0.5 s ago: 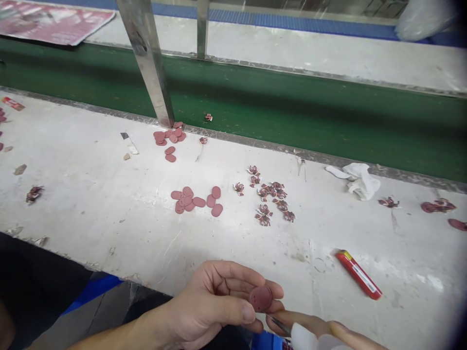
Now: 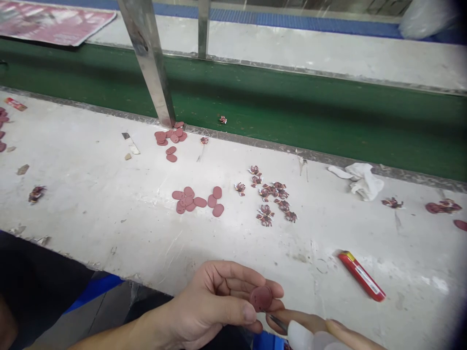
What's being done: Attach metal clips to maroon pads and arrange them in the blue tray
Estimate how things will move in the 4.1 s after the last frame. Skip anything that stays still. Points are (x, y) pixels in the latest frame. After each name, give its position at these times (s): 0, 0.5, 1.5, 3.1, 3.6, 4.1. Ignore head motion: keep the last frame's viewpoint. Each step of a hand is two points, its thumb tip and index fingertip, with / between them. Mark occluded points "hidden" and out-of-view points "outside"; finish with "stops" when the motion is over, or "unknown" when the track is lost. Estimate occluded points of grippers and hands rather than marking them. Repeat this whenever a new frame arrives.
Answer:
maroon oval pad: (261, 297) (258, 291) (217, 263) hidden (258, 290) (286, 306)
clear glue bottle: hidden (382, 297) (344, 267) stops
metal clip: hidden hidden (264, 231) hidden hidden (295, 304)
left hand: (264, 317)/(265, 282) (258, 312)/(258, 277) (214, 261)/(218, 247) unknown

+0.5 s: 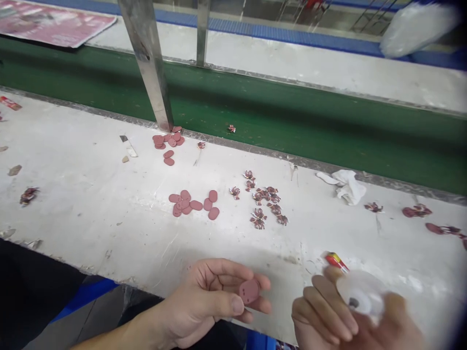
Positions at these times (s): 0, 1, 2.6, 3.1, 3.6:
maroon oval pad: (250, 291) (211, 264) hidden (250, 290) (275, 303)
clear glue bottle: (361, 295) (329, 267) stops
metal clip: hidden (257, 234) hidden hidden (283, 302)
left hand: (249, 310)/(250, 277) (208, 263)/(213, 249) unknown
right hand: (355, 282)/(341, 272) (259, 234)/(252, 230) unknown

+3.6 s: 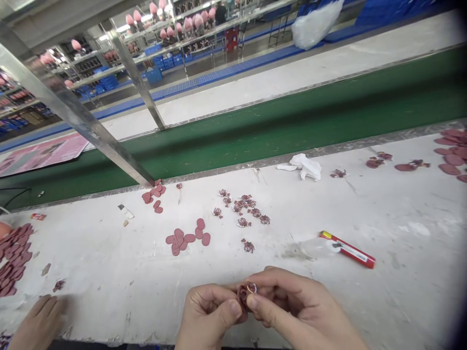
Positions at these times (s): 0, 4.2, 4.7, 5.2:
maroon oval pad: (243, 296) outside outside hidden
right hand: (246, 294)/(242, 295) outside outside outside

